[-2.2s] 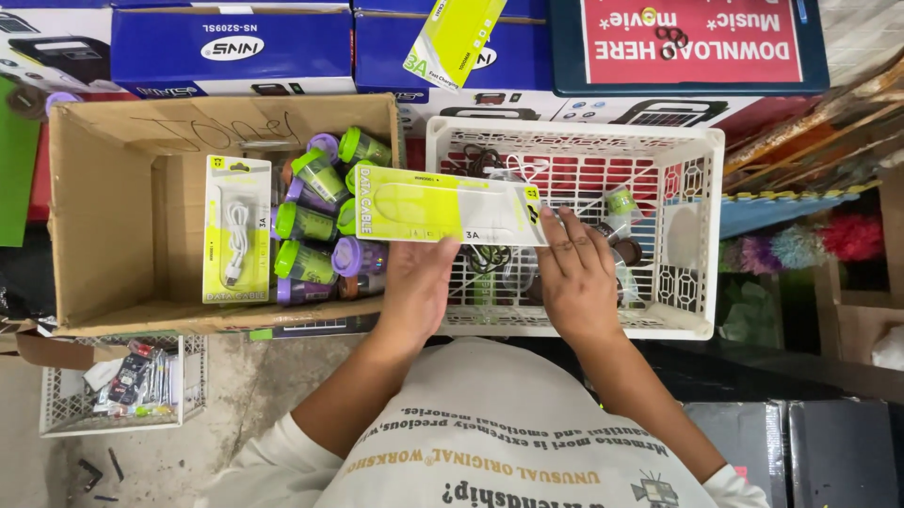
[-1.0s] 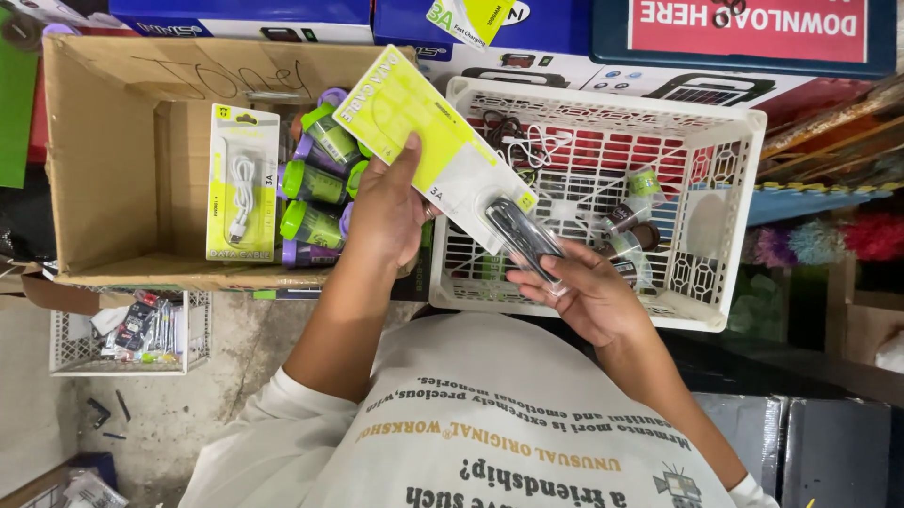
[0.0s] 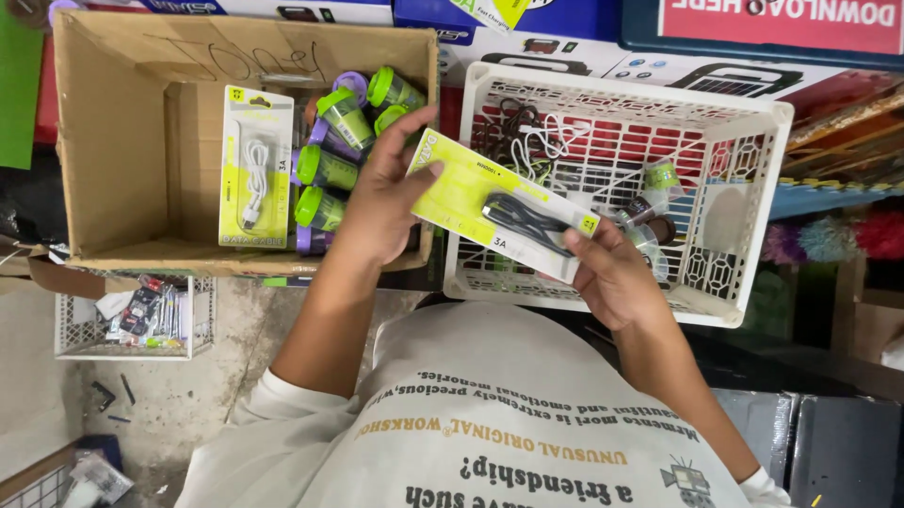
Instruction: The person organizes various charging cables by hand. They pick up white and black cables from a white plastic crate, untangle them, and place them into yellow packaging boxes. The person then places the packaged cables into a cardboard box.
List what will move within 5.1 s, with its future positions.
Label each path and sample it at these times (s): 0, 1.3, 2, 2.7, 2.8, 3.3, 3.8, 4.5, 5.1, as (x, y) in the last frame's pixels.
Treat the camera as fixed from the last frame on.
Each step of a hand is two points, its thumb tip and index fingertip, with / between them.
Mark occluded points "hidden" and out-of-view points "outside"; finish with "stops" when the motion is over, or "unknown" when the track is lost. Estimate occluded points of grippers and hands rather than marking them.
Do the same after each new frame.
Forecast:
yellow and white data cable package: (501, 206) (459, 186) (229, 162) (231, 171) (223, 170) (257, 156) stops
black cable in clear tray: (528, 223) (441, 216) (226, 172) (228, 181) (222, 182) (258, 174) stops
white charging cable: (548, 141) (548, 141) (548, 141) (548, 141) (548, 141) (548, 141) (548, 141) (601, 202) (609, 197)
left hand: (433, 163)/(437, 120) (409, 255)/(397, 190) (214, 191)/(172, 154) (242, 208)/(178, 175) (229, 200)/(158, 167) (444, 207)/(448, 180) (497, 197)/(501, 172) (559, 207)/(535, 130) (564, 223)/(582, 202)
right hand: (564, 235)/(561, 214) (497, 168)/(498, 101) (298, 205)/(280, 191) (360, 105)/(351, 102) (397, 85)/(390, 81) (528, 197)/(524, 186) (499, 212)/(503, 195) (662, 225)/(654, 210) (686, 195)/(674, 192)

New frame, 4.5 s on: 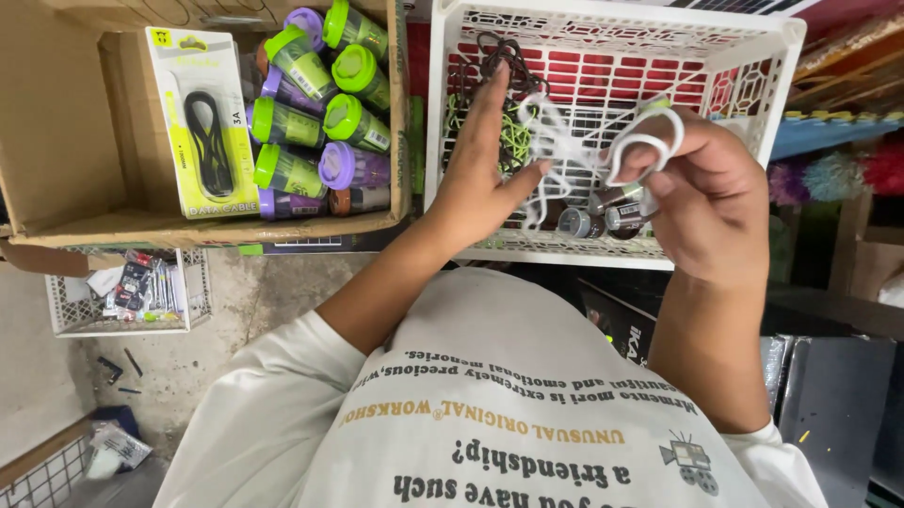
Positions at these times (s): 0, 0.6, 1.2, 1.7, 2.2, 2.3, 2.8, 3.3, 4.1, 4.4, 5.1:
white charging cable: (593, 152) (605, 151) (601, 162) (559, 176) (529, 193) (529, 198) (564, 176) (555, 162) (584, 170) (573, 177) (545, 162)
left hand: (542, 161)/(510, 71) (548, 179)/(567, 153) (558, 148)/(554, 158) (567, 160)/(550, 183) (528, 106)/(516, 85) (540, 108)/(515, 64) (515, 136)/(529, 138) (538, 149)/(541, 151) (528, 185)/(539, 152) (524, 183)/(521, 165) (522, 153)/(516, 148)
right hand: (654, 176)/(644, 159) (683, 140)/(669, 137) (681, 152)/(666, 139) (590, 156)/(583, 156) (532, 165)/(514, 157) (536, 172)/(517, 155) (600, 136)/(582, 133) (568, 142)/(545, 129) (633, 133)/(608, 125) (609, 140)/(580, 134) (528, 180)/(536, 143)

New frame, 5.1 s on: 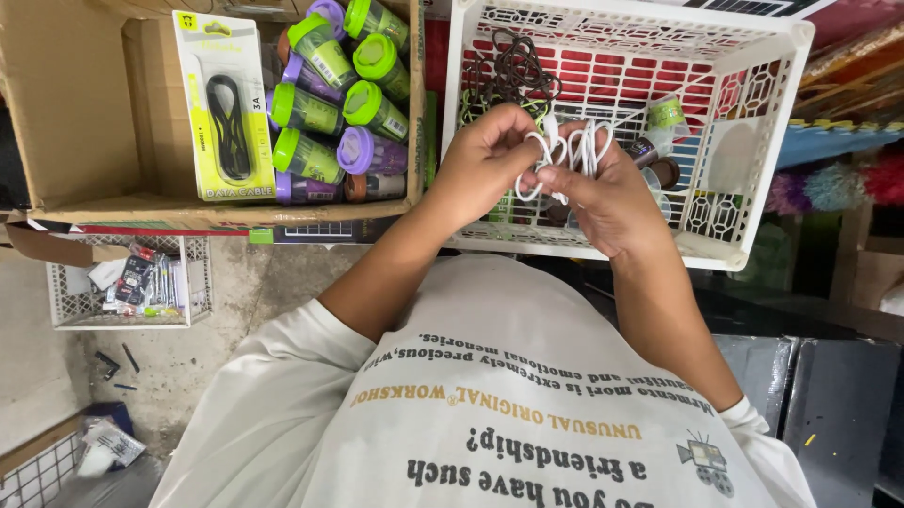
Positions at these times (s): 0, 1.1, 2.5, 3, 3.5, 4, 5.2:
white charging cable: (564, 155) (583, 154) (558, 141) (547, 133) (547, 131) (539, 124) (503, 109)
left hand: (540, 148)/(534, 144) (573, 199)/(578, 150) (545, 165)/(524, 135) (540, 161)/(518, 123) (533, 153)/(516, 123) (507, 143)/(505, 117) (513, 138)/(517, 132)
right hand: (547, 173)/(554, 138) (566, 162)/(573, 107) (600, 141)/(603, 139) (549, 190)/(550, 178) (589, 155)/(584, 126) (562, 155)/(569, 133) (554, 175)/(553, 161)

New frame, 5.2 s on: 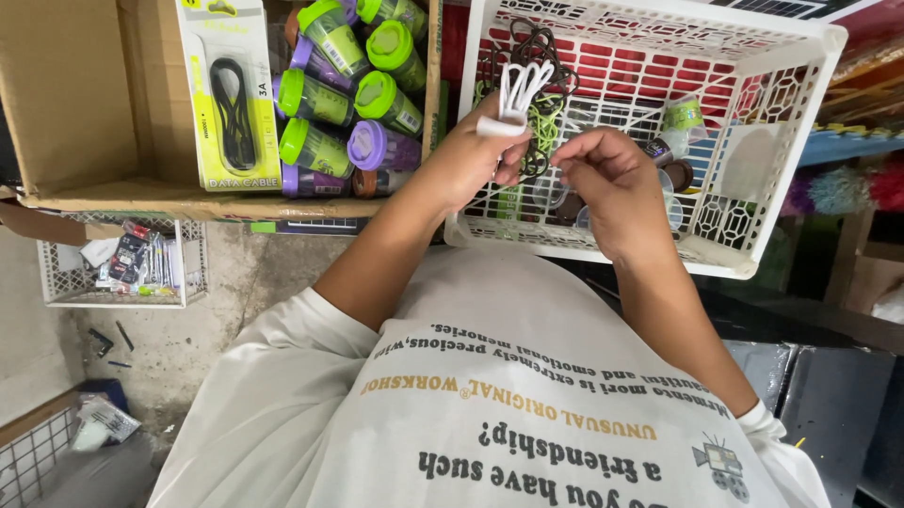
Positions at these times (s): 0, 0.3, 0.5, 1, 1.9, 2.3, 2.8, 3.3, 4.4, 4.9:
white charging cable: (517, 99) (527, 107) (533, 113) (559, 176) (524, 109) (526, 111) (540, 119) (553, 157) (561, 190) (572, 187)
left hand: (526, 130)/(530, 123) (523, 124)/(519, 100) (523, 141)/(517, 118) (538, 195)/(534, 176) (529, 133)/(523, 125) (515, 131)/(516, 120) (518, 143)/(523, 135) (529, 176)/(527, 159) (542, 199)/(548, 172) (579, 195)/(575, 206)
right hand: (566, 170)/(566, 155) (542, 180)/(559, 133) (539, 176)/(530, 146) (557, 152)/(540, 131) (544, 126)/(537, 122) (537, 148)/(528, 134) (550, 167)/(534, 152) (562, 177)/(539, 170) (557, 177)/(560, 155) (599, 144)/(590, 155)

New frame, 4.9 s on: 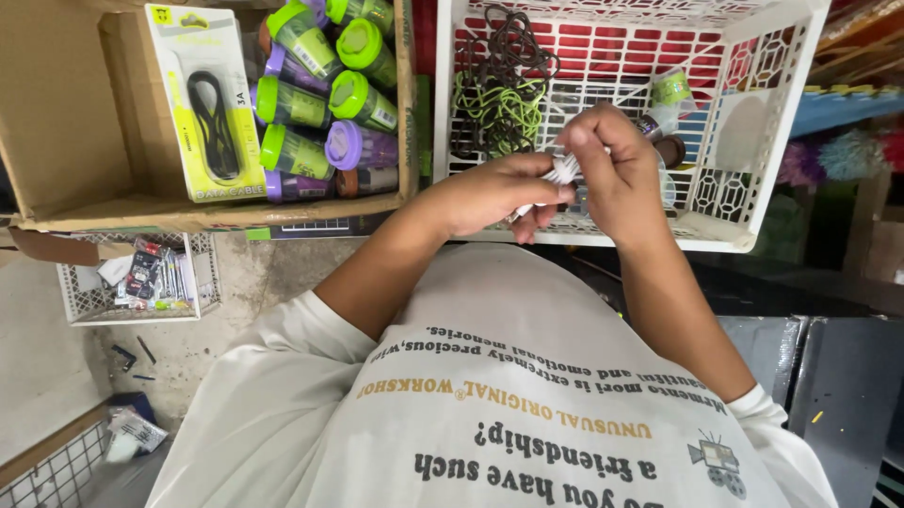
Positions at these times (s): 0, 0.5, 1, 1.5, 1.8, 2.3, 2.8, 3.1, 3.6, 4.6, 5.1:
white charging cable: (554, 178) (589, 134) (637, 132) (635, 143) (620, 145) (613, 133) (615, 127) (627, 115) (624, 120) (599, 113) (592, 133)
clear plastic blister tray: hidden hidden (571, 143) (571, 143) (581, 143) (601, 139) (614, 124) (616, 115) (617, 122) (619, 113) (602, 133)
left hand: (562, 185)/(561, 197) (569, 136)/(588, 166) (558, 165)/(528, 168) (560, 198)/(545, 146) (566, 187)/(562, 144) (579, 185)/(581, 118) (587, 145)/(593, 104) (583, 135)/(595, 96) (585, 160)/(605, 92) (566, 126)/(570, 109) (552, 98)/(557, 96)
right hand: (576, 133)/(569, 145) (639, 81)/(613, 73) (643, 109)/(647, 116) (633, 126)/(652, 134) (620, 131)/(632, 130) (624, 143)/(639, 121) (637, 146)/(624, 122) (656, 114)/(684, 55) (651, 125)/(658, 107) (598, 170)/(595, 128) (638, 156)/(612, 132)

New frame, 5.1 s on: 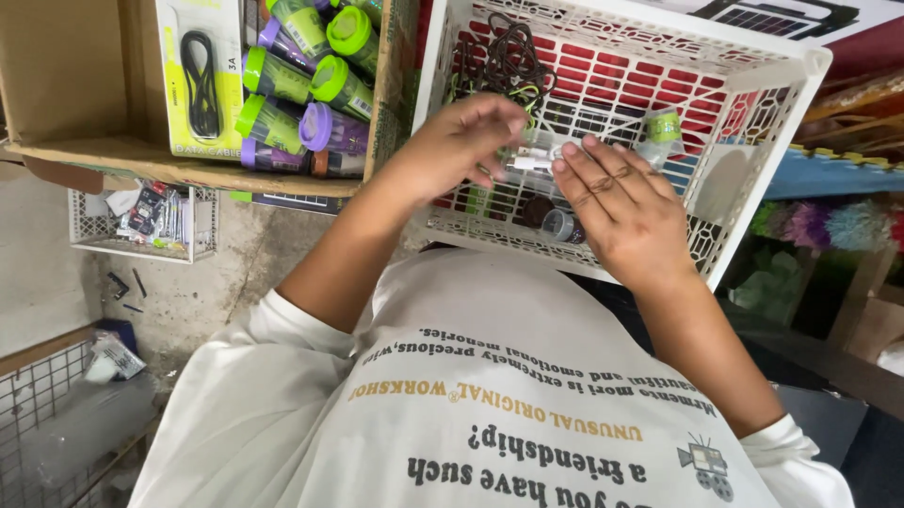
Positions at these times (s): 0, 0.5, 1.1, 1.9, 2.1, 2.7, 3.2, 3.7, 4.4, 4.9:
white charging cable: (542, 162) (571, 158) (557, 149) (527, 147) (530, 160) (488, 196) (492, 199) (488, 199) (497, 176) (500, 158)
clear plastic blister tray: (558, 162) (570, 157) (557, 148) (531, 144) (533, 160) (488, 191) (492, 197) (489, 198) (498, 181) (502, 161)
yellow fast charging package: hidden hidden outside (405, 119) (414, 93) (405, 46) (428, 50) (434, 49) (463, 84) (474, 89)
right hand: (584, 191)/(560, 164) (602, 189)/(584, 165) (598, 182)/(573, 153) (542, 178)/(532, 138) (549, 179)/(539, 144) (503, 202)/(485, 177) (501, 207)/(485, 181) (501, 205)/(486, 186) (516, 182)/(509, 181) (528, 171)/(508, 161)

